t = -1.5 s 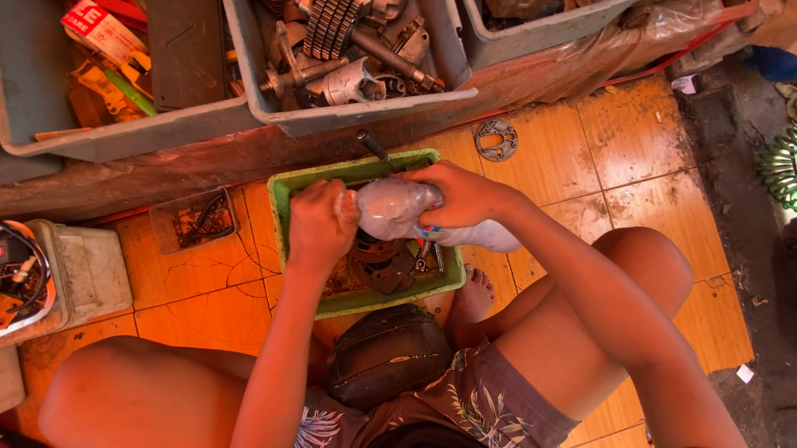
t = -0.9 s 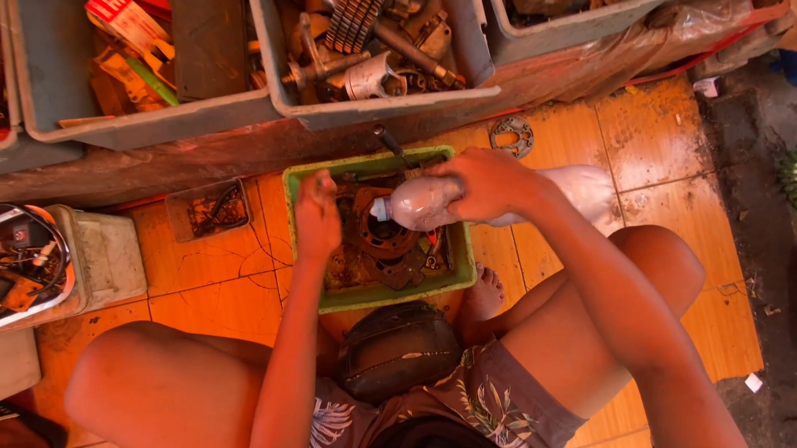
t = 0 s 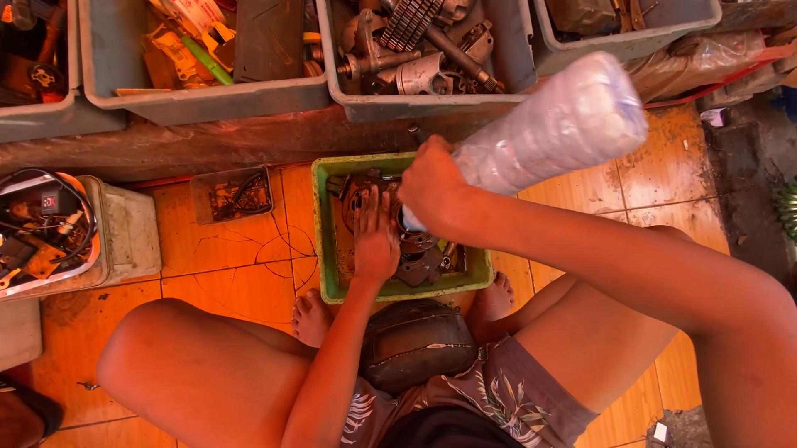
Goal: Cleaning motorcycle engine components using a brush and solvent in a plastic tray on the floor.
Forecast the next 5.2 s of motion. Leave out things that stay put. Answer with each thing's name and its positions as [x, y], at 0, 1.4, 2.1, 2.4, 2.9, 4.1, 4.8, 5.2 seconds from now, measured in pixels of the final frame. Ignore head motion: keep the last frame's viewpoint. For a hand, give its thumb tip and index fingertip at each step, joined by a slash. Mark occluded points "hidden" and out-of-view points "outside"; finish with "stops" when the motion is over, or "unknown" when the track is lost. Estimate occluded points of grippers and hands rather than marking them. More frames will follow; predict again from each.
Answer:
clear plastic bottle with blue cap: [529, 139] [581, 154] [547, 191] [545, 207] stops
paintbrush with orange handle: [495, 222] [495, 222] [495, 222] [495, 222] [495, 222] [403, 165] [391, 188] [402, 167]
rusty engine cylinder block: [406, 236] [406, 236] [414, 221] [413, 220] [413, 220] [411, 230] [408, 233] [411, 225]
left hand: [392, 222]/[385, 191] [411, 238]/[394, 197] [429, 228]/[414, 226] [382, 198]/[366, 193] [379, 204]/[365, 201] [360, 226]/[372, 215] [360, 229]/[370, 208] [358, 227]/[368, 209]
right hand: [435, 197]/[439, 190] [513, 181]/[487, 156] [536, 198]/[574, 169] [515, 228]/[550, 228] [453, 256]/[457, 212] [398, 196]/[395, 187] [387, 214]/[388, 210] [398, 198]/[396, 190]

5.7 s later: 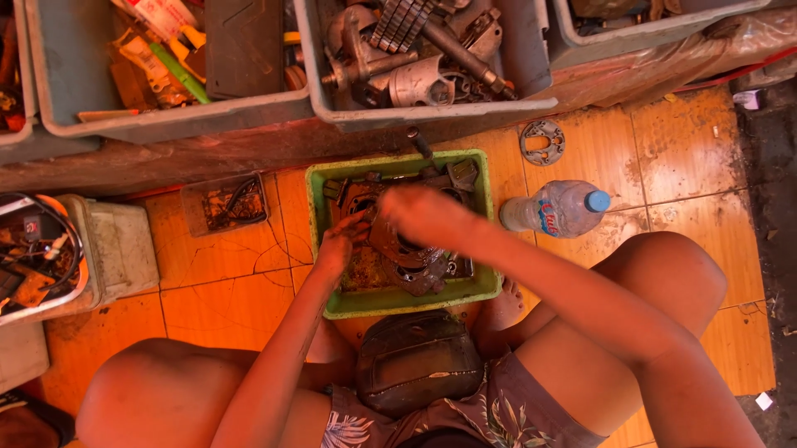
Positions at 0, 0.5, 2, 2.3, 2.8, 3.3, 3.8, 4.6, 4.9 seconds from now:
paintbrush with orange handle: [385, 212] [387, 204] [457, 193] [467, 201] [473, 205] [460, 255] [454, 260] [438, 284] [454, 278]
rusty engine cylinder block: [406, 239] [408, 239] [423, 232] [418, 230] stops
left hand: [351, 231]/[363, 213] [358, 240]/[364, 216] [427, 282]/[420, 237] [423, 284]/[418, 233] [419, 274]/[408, 245] [412, 271]/[407, 245] [407, 271]/[406, 247] [400, 269]/[409, 242] [403, 269]/[412, 240]
right hand: [390, 209]/[392, 206] [394, 198]/[390, 191] [449, 196]/[456, 209] [456, 210]/[458, 193] [465, 213]/[460, 205] [457, 257]/[451, 258] [456, 269]/[448, 267] [448, 292]/[438, 290] [456, 282]/[449, 282]

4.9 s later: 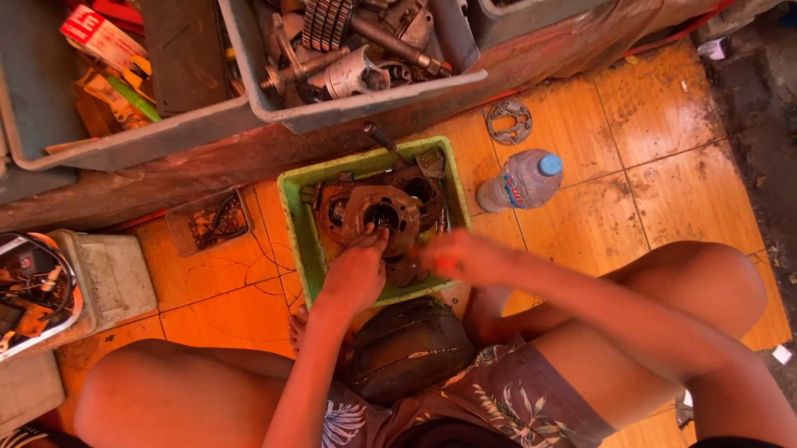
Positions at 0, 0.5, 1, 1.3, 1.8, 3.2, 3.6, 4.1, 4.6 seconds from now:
paintbrush with orange handle: [430, 259] [419, 256] [433, 186] [430, 209] [426, 229] [394, 283] [373, 258] [355, 247] [351, 251]
rusty engine cylinder block: [381, 219] [378, 217] [379, 218] [382, 217] [382, 217] [366, 227] stops
left hand: [382, 259]/[389, 231] [383, 260]/[391, 229] [384, 261]/[389, 234] [385, 262]/[390, 237] [385, 263]/[389, 238] [359, 250]/[381, 226] [326, 229]/[328, 198] [323, 218]/[341, 202] [317, 215]/[342, 204]
right hand: [433, 264]/[427, 265] [420, 259]/[423, 265] [429, 197]/[425, 195] [423, 216]/[423, 218] [425, 221]/[422, 221] [409, 292]/[387, 280] [368, 269]/[374, 269] [353, 255]/[371, 257] [355, 260]/[374, 261]

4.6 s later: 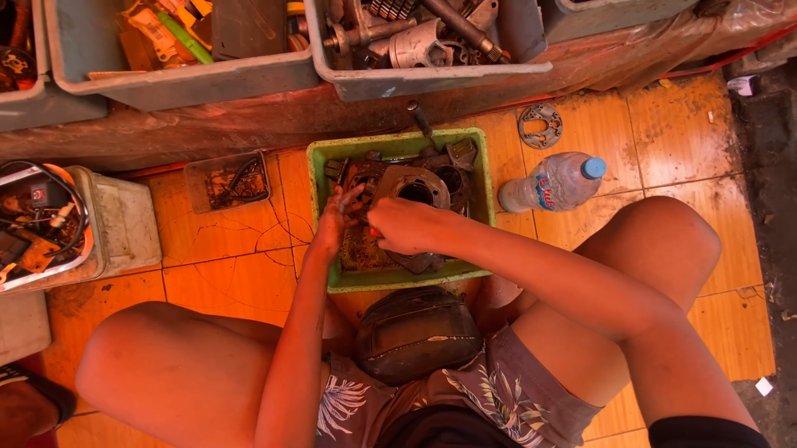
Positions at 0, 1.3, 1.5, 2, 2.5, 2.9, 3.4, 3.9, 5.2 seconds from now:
paintbrush with orange handle: [375, 229] [389, 236] [386, 237] [388, 215] [382, 189] [384, 179] [382, 177] [384, 185] [385, 214]
left hand: [336, 188]/[362, 181] [336, 186]/[361, 185] [339, 181]/[364, 179] [328, 181]/[363, 179] [323, 185]/[365, 183] stops
right hand: [377, 238]/[397, 242] [391, 247]/[409, 250] [385, 243]/[402, 249] [381, 224]/[391, 230] [384, 192]/[385, 194] [376, 187]/[376, 188] [374, 174]/[373, 170] [374, 183]/[376, 181] [388, 225]/[395, 229]

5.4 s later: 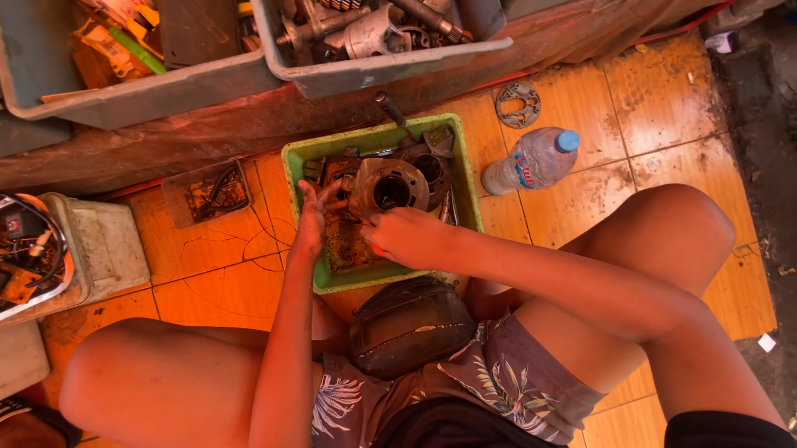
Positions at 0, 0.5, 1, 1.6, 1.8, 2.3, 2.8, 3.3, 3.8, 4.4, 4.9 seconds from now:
paintbrush with orange handle: [372, 239] [407, 259] [405, 200] [402, 199] [404, 219] [404, 221] [406, 215] [408, 173] [407, 174] [380, 168] [371, 172]
left hand: [296, 181]/[342, 179] [298, 182]/[341, 179] [297, 181]/[339, 178] [301, 182]/[342, 179] [302, 181]/[341, 179] [306, 180]/[341, 180] stops
right hand: [381, 244]/[381, 238] [417, 257]/[404, 247] [412, 207]/[411, 210] [419, 218]/[406, 214] [428, 221]/[405, 218] [430, 220]/[401, 223] [418, 226]/[406, 222] [403, 178]/[402, 175] [402, 173]/[402, 176] [365, 169]/[374, 169] [361, 176]/[371, 187]

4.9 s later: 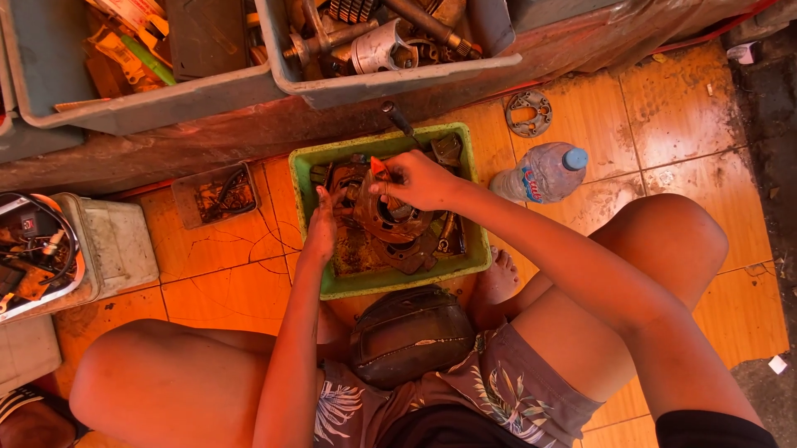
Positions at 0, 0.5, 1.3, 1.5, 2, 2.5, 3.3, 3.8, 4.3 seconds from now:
paintbrush with orange handle: [379, 183] [376, 182] [381, 210] [357, 216] [344, 208] [346, 211] [394, 236] [390, 223] [395, 229]
left hand: [318, 186]/[347, 186] [317, 186]/[349, 188] [320, 187]/[347, 190] [319, 187]/[345, 189] [350, 202]/[341, 192] [334, 190]/[344, 192] [320, 184]/[347, 186] stops
right hand: [368, 186]/[378, 197] [368, 179]/[375, 194] [382, 215]/[385, 212] [359, 222]/[361, 206] [338, 217]/[349, 198] [342, 216]/[349, 205] [400, 248]/[384, 244] [400, 246]/[385, 235] [408, 232]/[395, 223]

